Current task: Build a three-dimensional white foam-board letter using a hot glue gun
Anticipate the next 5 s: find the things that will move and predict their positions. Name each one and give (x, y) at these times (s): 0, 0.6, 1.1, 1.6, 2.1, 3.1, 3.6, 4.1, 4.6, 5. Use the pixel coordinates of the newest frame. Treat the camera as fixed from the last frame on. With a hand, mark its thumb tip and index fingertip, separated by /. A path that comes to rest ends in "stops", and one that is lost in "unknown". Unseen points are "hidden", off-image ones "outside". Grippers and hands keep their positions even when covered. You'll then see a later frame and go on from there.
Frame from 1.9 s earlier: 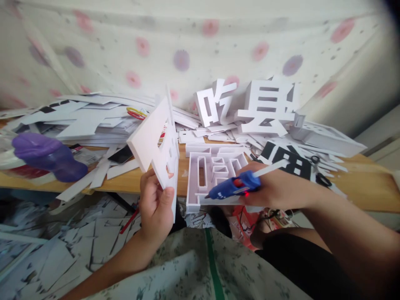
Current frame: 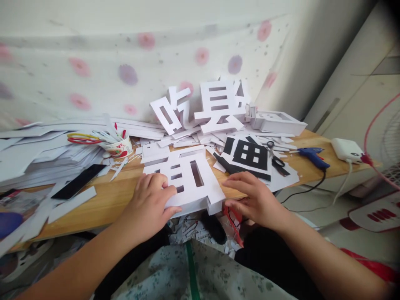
flat white foam letter cutout: (181, 175) (178, 176) (178, 176) (174, 175) (172, 177) (175, 178) stops
left hand: (177, 205)/(172, 199) (178, 207)/(176, 203) (176, 207)/(178, 195) (158, 193)/(156, 181) (143, 191)/(143, 183) (144, 192)/(148, 176) (147, 195)/(149, 177) (150, 190)/(142, 175) (151, 189)/(143, 175) (148, 187)/(143, 175)
right hand: (227, 201)/(221, 186) (224, 200)/(215, 194) (221, 203)/(215, 196) (219, 203)/(213, 198) (218, 202)/(209, 197) (188, 161)/(186, 162) (190, 164)/(189, 165) (199, 165)/(199, 156) (199, 167)/(201, 156) (197, 168)/(200, 155)

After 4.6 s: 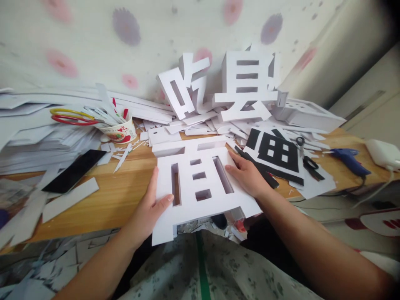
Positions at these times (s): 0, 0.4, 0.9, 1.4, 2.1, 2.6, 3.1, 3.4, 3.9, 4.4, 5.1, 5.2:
flat white foam letter cutout: (200, 177) (198, 177) (199, 176) (196, 179) (197, 179) (197, 179) (198, 179) (198, 180) (197, 179) (196, 178) (205, 217) (204, 227)
white foam letter body with raised walls: (200, 182) (198, 183) (199, 182) (197, 184) (198, 185) (198, 185) (199, 185) (199, 185) (196, 185) (193, 183) (198, 204) (198, 212)
left hand: (171, 191)/(155, 169) (169, 190)/(156, 171) (178, 188)/(175, 163) (200, 197)/(207, 178) (201, 197)/(208, 177) (202, 197)/(207, 177) (198, 198)/(204, 177) (200, 200)/(211, 184) (199, 201)/(208, 184) (162, 184)/(163, 186) (146, 264)/(130, 201) (143, 273)/(129, 203)
right hand: (226, 166)/(225, 151) (223, 166)/(224, 149) (222, 160)/(217, 147) (215, 159)/(212, 154) (226, 142)/(221, 134) (218, 157)/(212, 155) (221, 158)/(213, 156) (236, 148)/(229, 144) (221, 155)/(217, 152) (234, 159)/(234, 164) (271, 188)/(249, 150) (273, 197)/(247, 152)

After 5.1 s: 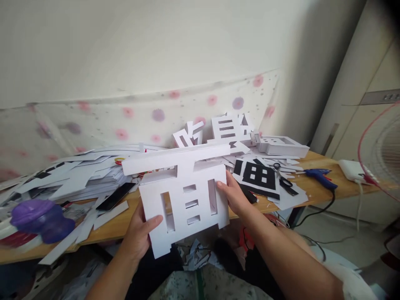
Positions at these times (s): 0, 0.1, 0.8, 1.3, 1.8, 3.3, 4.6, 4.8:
flat white foam letter cutout: (190, 202) (189, 206) (179, 195) (185, 190) (184, 190) (193, 212) (192, 216) (192, 217)
white foam letter body with raised walls: (190, 202) (189, 206) (179, 191) (185, 187) (184, 187) (193, 214) (193, 220) (192, 220)
left hand: (162, 216)/(156, 197) (161, 219)/(155, 199) (151, 195)/(146, 179) (161, 187)/(155, 174) (160, 186)/(159, 177) (167, 199)/(159, 187) (206, 195)/(209, 187) (209, 197)/(210, 194)
right hand: (217, 182)/(214, 169) (216, 185)/(213, 170) (208, 184)/(208, 167) (210, 176)/(206, 170) (210, 175)/(209, 164) (214, 187)/(208, 181) (221, 186)/(220, 185) (224, 213)/(220, 207)

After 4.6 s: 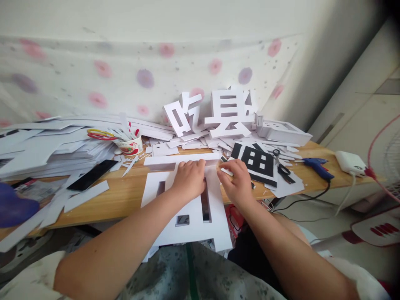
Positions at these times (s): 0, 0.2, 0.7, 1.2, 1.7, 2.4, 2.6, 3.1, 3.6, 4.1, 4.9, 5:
left hand: (200, 179)/(204, 170) (203, 181)/(205, 178) (204, 184)/(209, 175) (204, 183)/(210, 176) (204, 181)/(210, 176) (204, 181)/(208, 174) (205, 181)/(209, 175) (202, 181)/(207, 175) (203, 181)/(207, 175) (204, 185)/(206, 177) (204, 182)/(207, 175) (205, 182)/(208, 174)
right hand: (220, 171)/(219, 169) (221, 201)/(217, 195) (208, 213)/(209, 216) (220, 186)/(219, 172) (218, 173)/(219, 177) (219, 174)/(218, 176) (212, 204)/(214, 187) (210, 239)/(209, 230) (208, 242)/(208, 227) (183, 216)/(185, 208) stops

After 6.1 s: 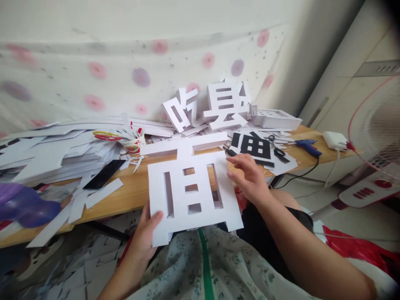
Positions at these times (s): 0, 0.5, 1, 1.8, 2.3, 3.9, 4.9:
flat white foam letter cutout: (191, 188) (190, 191) (185, 185) (173, 164) (180, 154) (175, 159) (182, 158)
white foam letter body with raised walls: (191, 192) (190, 194) (185, 188) (173, 163) (180, 150) (174, 156) (183, 163)
left hand: (164, 209)/(158, 193) (159, 214)/(145, 195) (154, 208)/(142, 192) (148, 183)/(134, 173) (163, 173)/(153, 163) (161, 172)/(152, 165) (163, 164)/(166, 170)
right hand: (228, 172)/(225, 160) (214, 166)/(208, 157) (208, 162)/(205, 148) (195, 141)/(197, 127) (205, 133)/(206, 124) (253, 135)/(247, 132) (223, 138)/(227, 130)

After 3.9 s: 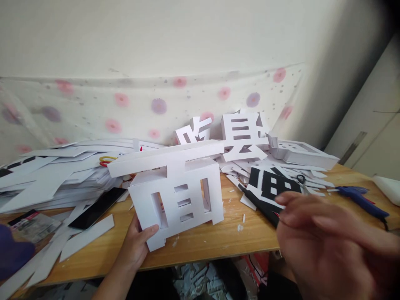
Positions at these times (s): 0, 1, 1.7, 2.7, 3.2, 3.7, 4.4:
flat white foam letter cutout: (182, 200) (190, 199) (188, 203) stops
white foam letter body with raised walls: (181, 197) (190, 208) (188, 213) stops
left hand: (161, 222)/(152, 206) (166, 209)/(169, 215) (181, 221)/(184, 220) (199, 223)/(202, 235) (201, 229)/(208, 240) (205, 219)/(210, 219) (202, 222)/(205, 228)
right hand: (319, 220)/(306, 213) (250, 191)/(253, 178) (226, 203)/(232, 191) (234, 287)/(214, 217) (238, 289)/(217, 215) (255, 242)/(215, 205) (200, 268)/(202, 214)

